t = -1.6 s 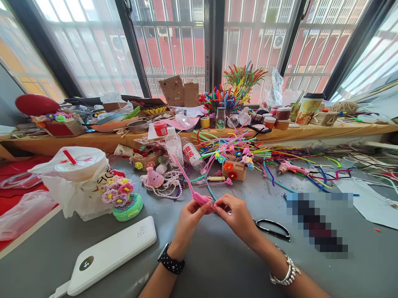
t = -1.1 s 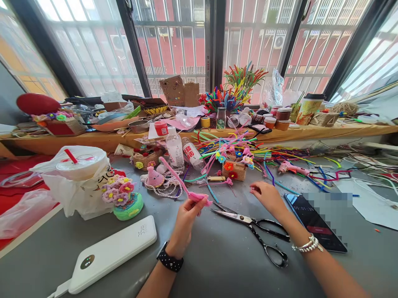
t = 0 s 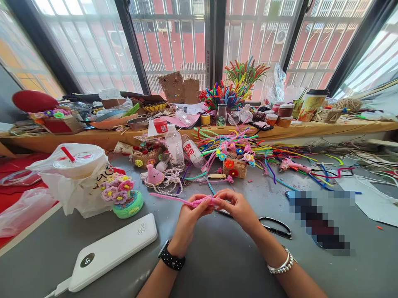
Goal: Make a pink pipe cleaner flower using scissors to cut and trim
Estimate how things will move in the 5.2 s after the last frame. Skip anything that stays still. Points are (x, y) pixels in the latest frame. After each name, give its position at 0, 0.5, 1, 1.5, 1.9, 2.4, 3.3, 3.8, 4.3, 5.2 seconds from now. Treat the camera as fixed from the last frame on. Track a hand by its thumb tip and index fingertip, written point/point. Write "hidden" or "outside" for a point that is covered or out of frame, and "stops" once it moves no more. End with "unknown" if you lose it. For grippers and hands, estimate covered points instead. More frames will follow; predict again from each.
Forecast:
pink pipe cleaner bundle: (200, 202) (200, 202) (200, 205) (197, 200) (196, 198) (196, 198) (191, 198) (195, 203) (198, 206) (198, 207)
black-handled scissors: (264, 223) (264, 223) (264, 223) (254, 222) (254, 224) (264, 231) (235, 245) (230, 244) (232, 241) (228, 242)
left hand: (211, 199)/(211, 199) (211, 199)/(210, 199) (212, 202)/(211, 202) (207, 197)/(205, 194) (203, 195)/(203, 192) (202, 195)/(201, 194) (196, 194)/(195, 194) (203, 198)/(200, 203) (208, 201)/(205, 204) (212, 202)/(207, 205)
right hand: (216, 201)/(214, 202) (215, 200)/(213, 198) (213, 201)/(214, 205) (279, 241)/(260, 222) (275, 245)/(271, 242) (277, 253)/(270, 253) (257, 293)/(241, 273) (250, 286)/(230, 260) (249, 279)/(231, 260) (245, 273)/(233, 270)

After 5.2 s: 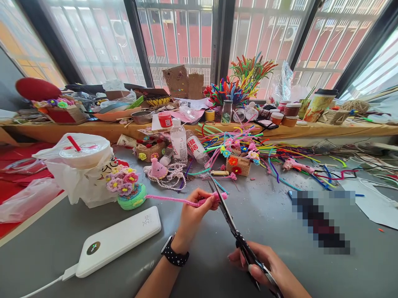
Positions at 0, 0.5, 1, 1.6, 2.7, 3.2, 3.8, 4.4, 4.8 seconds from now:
pink pipe cleaner bundle: (203, 201) (202, 201) (202, 201) (201, 202) (200, 202) (198, 200) (195, 198) (200, 201) (200, 203)
black-handled scissors: (238, 236) (236, 233) (234, 234) (230, 229) (229, 226) (232, 230) (233, 235) (235, 232) (229, 229)
left hand: (218, 197)/(212, 200) (217, 196)/(213, 199) (217, 197)/(213, 200) (217, 198)/(213, 201) (215, 197)/(212, 201) (212, 194)/(209, 198) (206, 191)/(205, 195) (217, 196)/(212, 200) (214, 195)/(211, 200)
right hand: (250, 266)/(236, 263) (243, 260)/(236, 258) (238, 265)/(239, 266) (241, 257)/(233, 258) (241, 257)/(232, 253) (257, 271)/(231, 248) (252, 267)/(238, 265) (250, 260)/(240, 262) (240, 259)/(233, 261)

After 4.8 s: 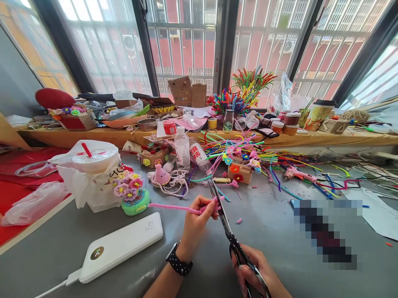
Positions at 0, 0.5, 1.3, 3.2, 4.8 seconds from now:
black-handled scissors: (231, 238) (234, 237) (232, 232) (228, 229) (237, 234)
right hand: (243, 268)/(235, 271) (247, 268)/(241, 269) (245, 263)/(238, 262) (243, 257)/(224, 250) (272, 283)/(237, 271)

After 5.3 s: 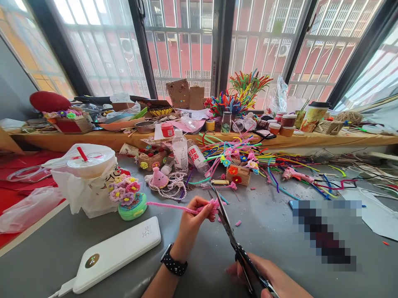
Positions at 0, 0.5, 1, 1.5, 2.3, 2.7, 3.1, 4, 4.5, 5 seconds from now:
black-handled scissors: (235, 244) (237, 245) (232, 237) (234, 237) (234, 234) (232, 234) (233, 236) (233, 230) (232, 232) (235, 235)
right hand: (263, 294)/(235, 276) (262, 290)/(236, 276) (253, 270)/(237, 272) (259, 279)/(238, 276) (250, 263)/(250, 265) (250, 265)/(246, 267) (248, 267)/(245, 268) (258, 261)/(237, 258) (237, 262)/(235, 261) (265, 284)/(229, 248)

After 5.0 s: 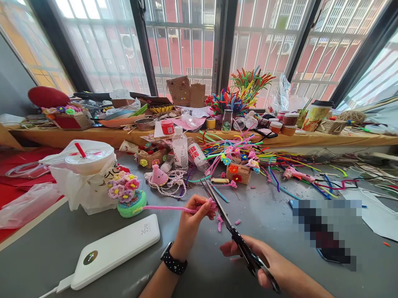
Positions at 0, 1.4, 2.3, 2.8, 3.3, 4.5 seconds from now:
pink pipe cleaner bundle: (199, 209) (196, 202) (197, 202) (197, 202) (196, 201) (212, 203)
black-handled scissors: (235, 234) (267, 218) stops
pink pipe cleaner trimmings: (220, 222) (220, 222) (225, 218) (255, 185) hidden hidden
left hand: (211, 203)/(209, 207) (206, 197)/(208, 195) (206, 197)/(208, 195) (206, 196)/(207, 195) (208, 198)/(207, 196) (216, 203)/(217, 206)
right hand: (265, 284)/(228, 247) (233, 216)/(230, 219) (229, 216)/(226, 217) (258, 183)/(254, 183) (255, 185)/(251, 185) (216, 210)/(214, 214)

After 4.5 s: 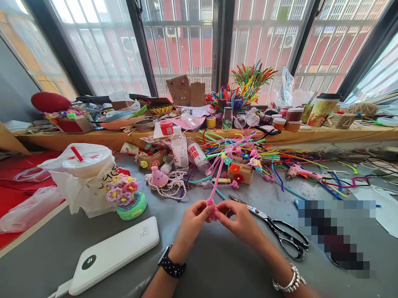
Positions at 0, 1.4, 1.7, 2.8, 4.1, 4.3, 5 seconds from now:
pink pipe cleaner bundle: (211, 205) (214, 223) (220, 213) (203, 203) (217, 212) (219, 208) (228, 205)
left hand: (215, 205)/(216, 209) (228, 231)/(219, 240) (227, 219)/(227, 218) (207, 201)/(207, 202) (215, 204)/(211, 209) (211, 203)/(211, 209) (219, 214)/(220, 219)
right hand: (215, 213)/(214, 217) (217, 220)/(221, 223) (220, 208)/(225, 212) (219, 212)/(224, 219) (215, 218)/(222, 225) (218, 214)/(225, 221) (228, 208)/(234, 215)

